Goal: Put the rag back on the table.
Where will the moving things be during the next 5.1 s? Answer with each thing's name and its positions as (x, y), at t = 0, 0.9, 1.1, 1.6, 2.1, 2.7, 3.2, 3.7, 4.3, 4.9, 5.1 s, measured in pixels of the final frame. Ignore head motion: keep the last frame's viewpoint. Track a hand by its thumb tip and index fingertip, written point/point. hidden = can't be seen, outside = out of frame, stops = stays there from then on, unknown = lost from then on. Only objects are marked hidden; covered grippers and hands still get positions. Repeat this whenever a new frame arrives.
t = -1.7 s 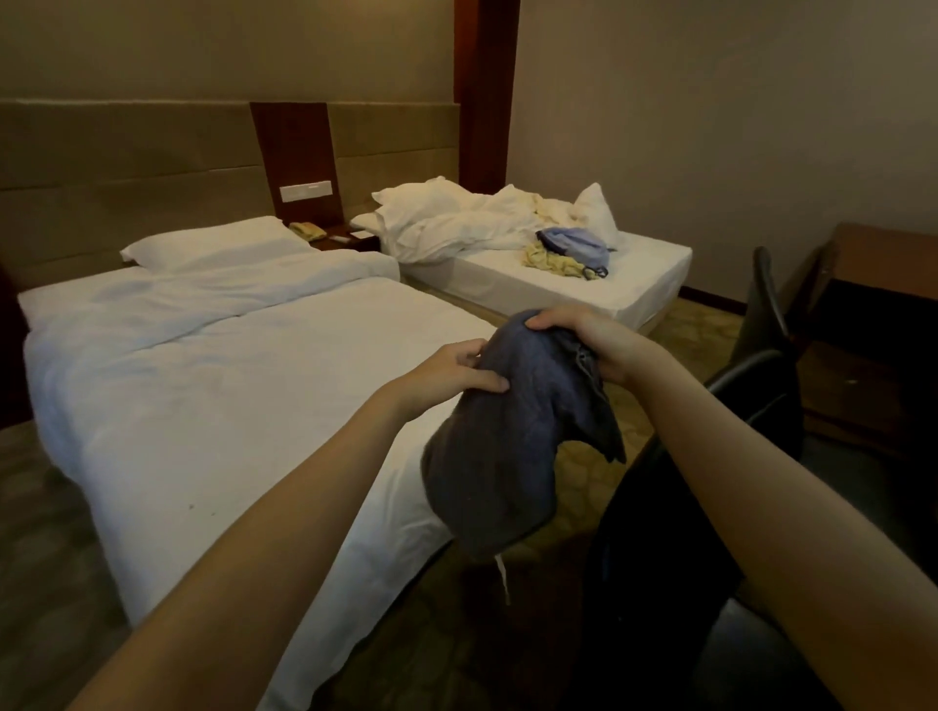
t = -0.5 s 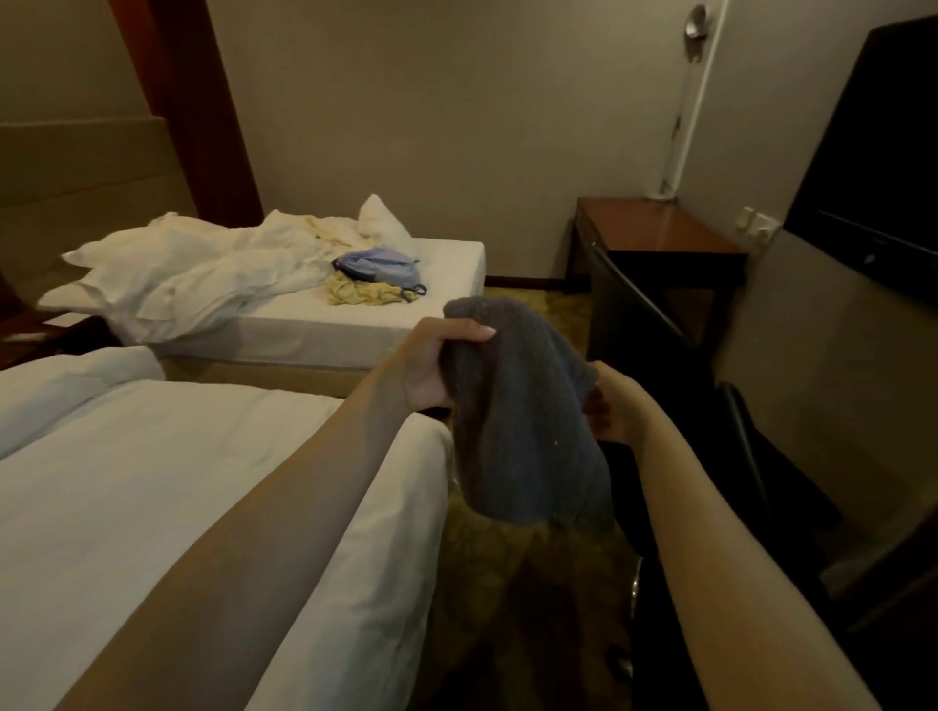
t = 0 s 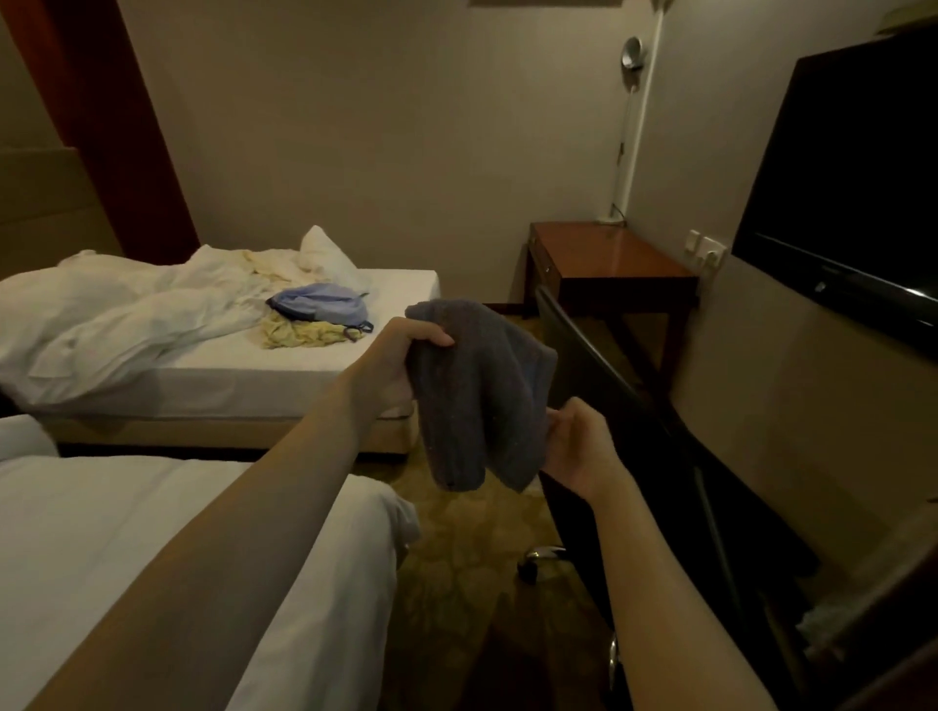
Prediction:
gray rag: (481, 390) (465, 318) (464, 312) (485, 260) (488, 241) (489, 238) (514, 225) (522, 209) (525, 202) (546, 194) (552, 195)
left hand: (456, 344)/(471, 331) (441, 286)/(440, 290) (439, 283)/(430, 287) (462, 238)/(456, 227) (471, 218)/(468, 213) (488, 206)/(487, 212) (503, 204)/(505, 213) (512, 202)/(514, 209) (525, 184)/(527, 188) (550, 186)/(551, 183) (554, 187)/(556, 186)
right hand: (545, 402)/(528, 415) (485, 285)/(513, 282) (482, 282)/(507, 253) (503, 244)/(511, 230) (505, 222)/(509, 221) (498, 231)/(503, 240) (524, 207)/(521, 211) (533, 198)/(528, 198) (533, 203)/(531, 207) (555, 186)/(554, 191) (561, 187)/(562, 192)

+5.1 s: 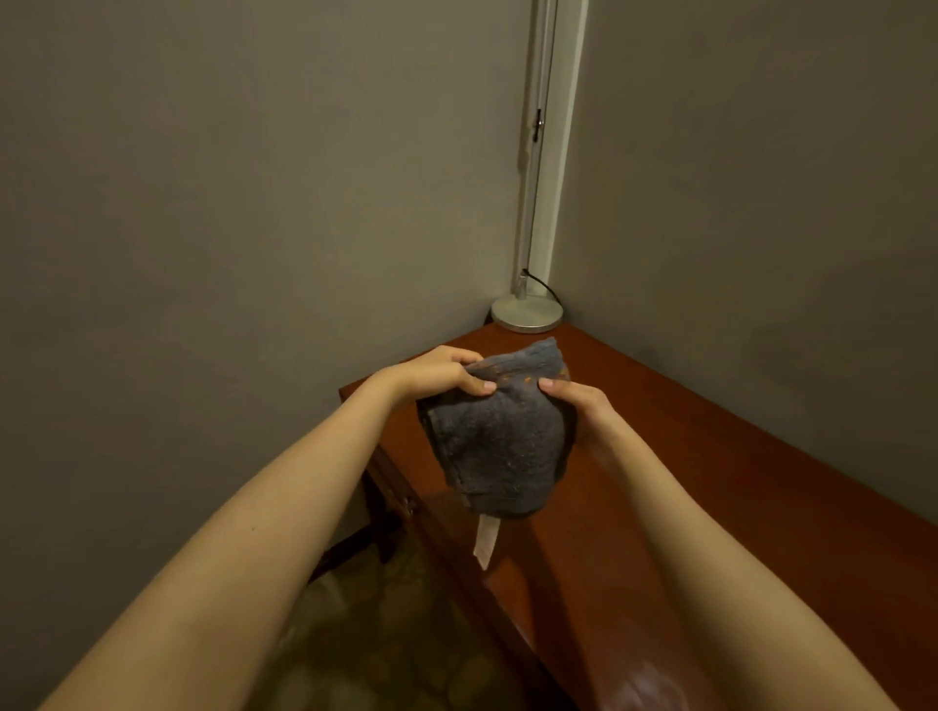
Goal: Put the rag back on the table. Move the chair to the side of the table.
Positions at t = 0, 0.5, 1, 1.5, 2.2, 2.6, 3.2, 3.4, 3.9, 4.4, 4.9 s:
gray rag: (500, 430) (462, 314) (499, 307) (518, 310) (535, 317) (537, 319) (534, 315) (534, 315) (534, 315) (534, 315) hidden
left hand: (495, 384)/(502, 378) (449, 268)/(466, 284) (496, 283)/(499, 290) (516, 286)/(517, 289) (529, 299)/(525, 299) (530, 299)/(519, 295) (534, 277)/(536, 277) (546, 289)/(552, 288) (584, 356)/(599, 351) (638, 530)/(650, 541) outside
right hand: (533, 384)/(525, 387) (506, 279)/(488, 268) (536, 283)/(523, 287) (538, 303)/(547, 310) (554, 315)/(560, 317) (558, 315)/(567, 329) (580, 308)/(570, 309) (585, 315)/(572, 312) (607, 405)/(614, 396) (645, 622)/(654, 610) outside

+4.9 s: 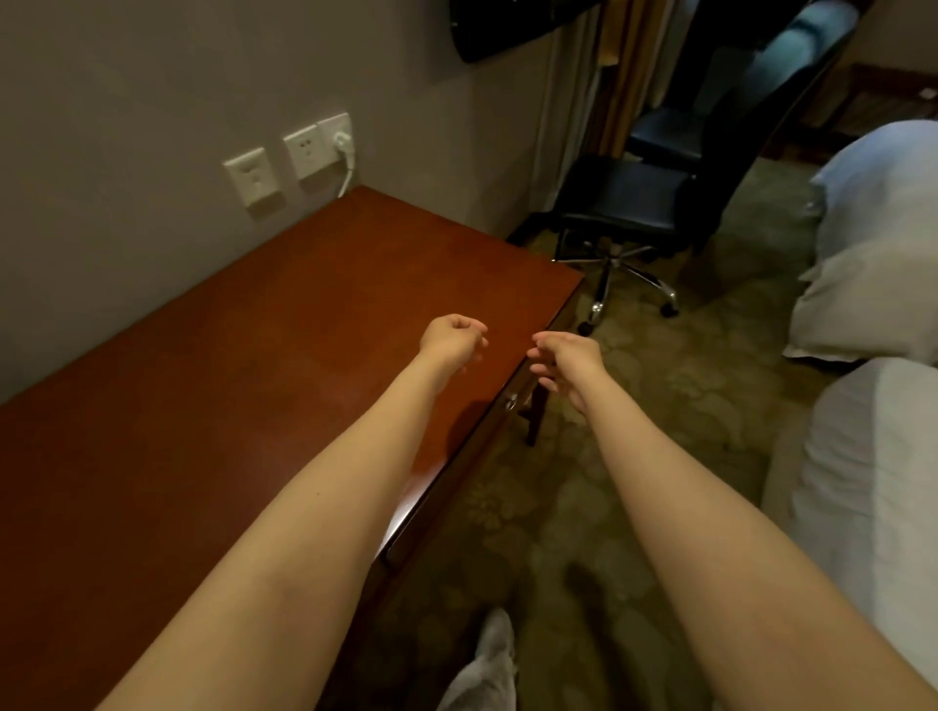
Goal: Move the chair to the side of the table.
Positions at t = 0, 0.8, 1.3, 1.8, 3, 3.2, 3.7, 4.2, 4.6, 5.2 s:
left hand: (472, 327)/(487, 329) (649, 218)/(665, 216) (748, 174)/(754, 179) (786, 111)/(789, 115) outside outside outside (805, 4)/(811, 3) (816, 11)/(810, 17) (833, 13)/(833, 28)
right hand: (544, 341)/(530, 338) (703, 233)/(692, 236) (794, 187)/(784, 188) (817, 127)/(809, 129) outside outside outside (797, 11)/(792, 17) (808, 17)/(807, 23) (845, 2)/(846, 13)

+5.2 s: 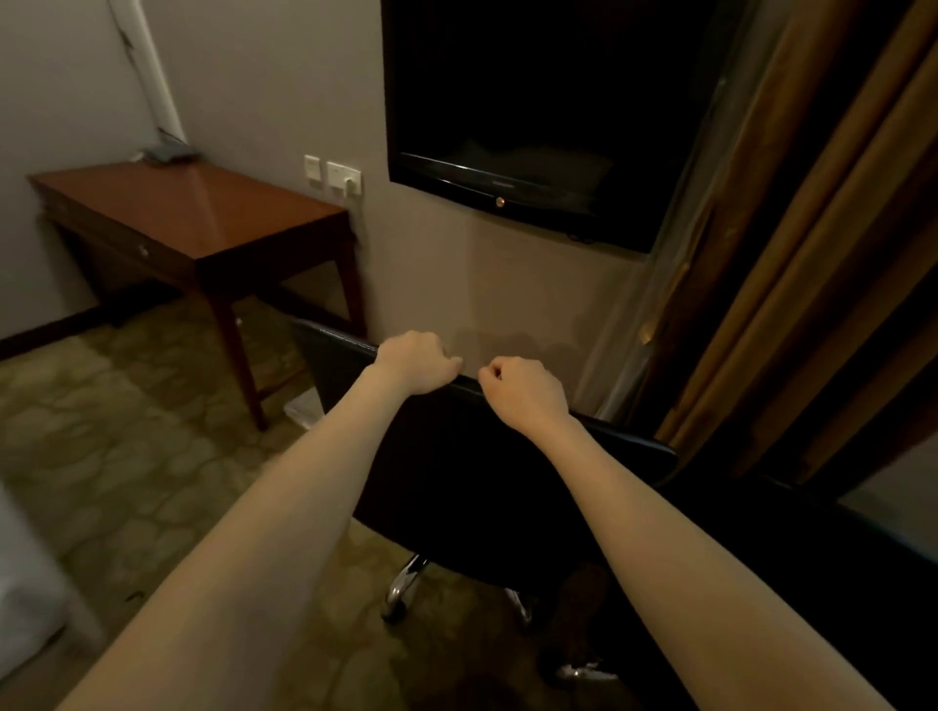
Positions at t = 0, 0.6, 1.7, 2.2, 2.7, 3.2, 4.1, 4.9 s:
black office chair: (462, 476) (488, 482) (531, 449) (519, 444) (486, 452) (440, 480) (436, 505) (387, 551)
left hand: (458, 355)/(435, 374) (503, 369)/(481, 398) (604, 327)/(576, 355) (605, 353)/(556, 337) (500, 366)/(485, 340) (438, 417)/(437, 385) (377, 449)/(384, 435) (282, 514)/(290, 475)
right hand: (483, 363)/(490, 394) (533, 431)/(528, 396) (621, 370)/(606, 346) (625, 349)/(622, 331) (561, 360)/(570, 342) (465, 402)/(466, 389) (418, 470)/(427, 459) (330, 529)/(352, 512)

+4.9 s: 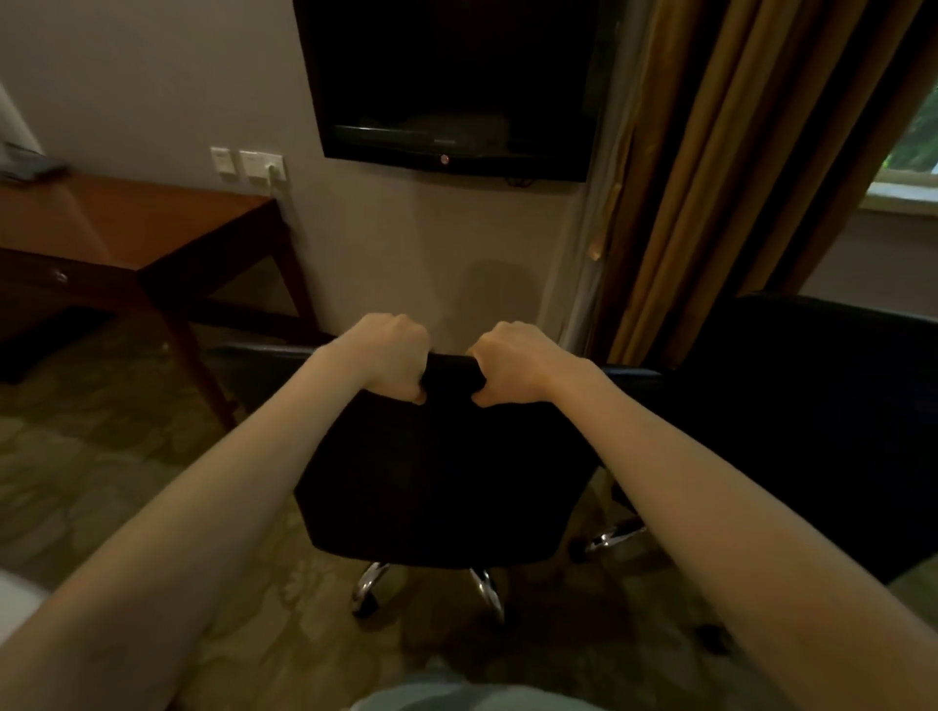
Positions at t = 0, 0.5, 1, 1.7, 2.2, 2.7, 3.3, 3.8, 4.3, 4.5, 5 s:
black office chair: (447, 469) (482, 476) (560, 455) (635, 418) (661, 380) (614, 355) (507, 355) (385, 355) (276, 320) (237, 308) (230, 307)
left hand: (430, 391)/(419, 367) (466, 399)/(450, 380) (532, 390)/(511, 374) (604, 367)/(559, 370) (646, 316)/(609, 335) (593, 286)/(565, 303) (475, 292)/(458, 311) (347, 292)/(311, 311) (225, 265)/(176, 283) (191, 250)/(144, 266) (185, 255)/(136, 268)
right hand: (472, 391)/(481, 378) (505, 398)/(502, 380) (573, 386)/(573, 370) (617, 363)/(593, 349) (633, 313)/(611, 306) (584, 282)/(566, 272) (474, 288)/(460, 279) (359, 287)/(345, 276) (251, 262)/(235, 252) (213, 250)/(191, 236) (205, 259)/(188, 242)

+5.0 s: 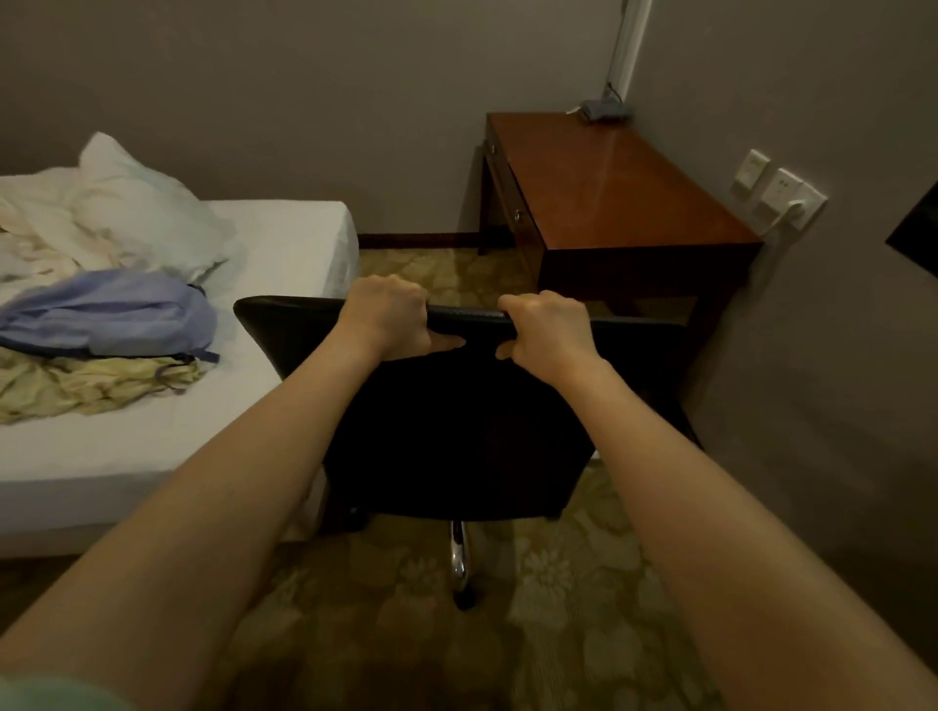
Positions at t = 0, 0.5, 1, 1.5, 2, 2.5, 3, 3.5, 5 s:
black office chair: (457, 422) (511, 486) (506, 434) (474, 380) (423, 300) (412, 248) (413, 248) (425, 265) (443, 232)
left hand: (468, 335)/(415, 317) (522, 394)/(460, 372) (511, 330)/(457, 324) (469, 292)/(422, 280) (428, 223)/(393, 214) (414, 171)/(387, 162) (408, 178)/(379, 169) (415, 205)/(384, 196) (438, 172)/(415, 162)
right hand: (495, 345)/(501, 313) (551, 393)/(547, 358) (541, 337)/(535, 293) (499, 300)/(497, 270) (454, 234)/(454, 205) (436, 183)/(434, 151) (434, 196)/(433, 166) (451, 237)/(449, 203) (460, 177)/(456, 153)

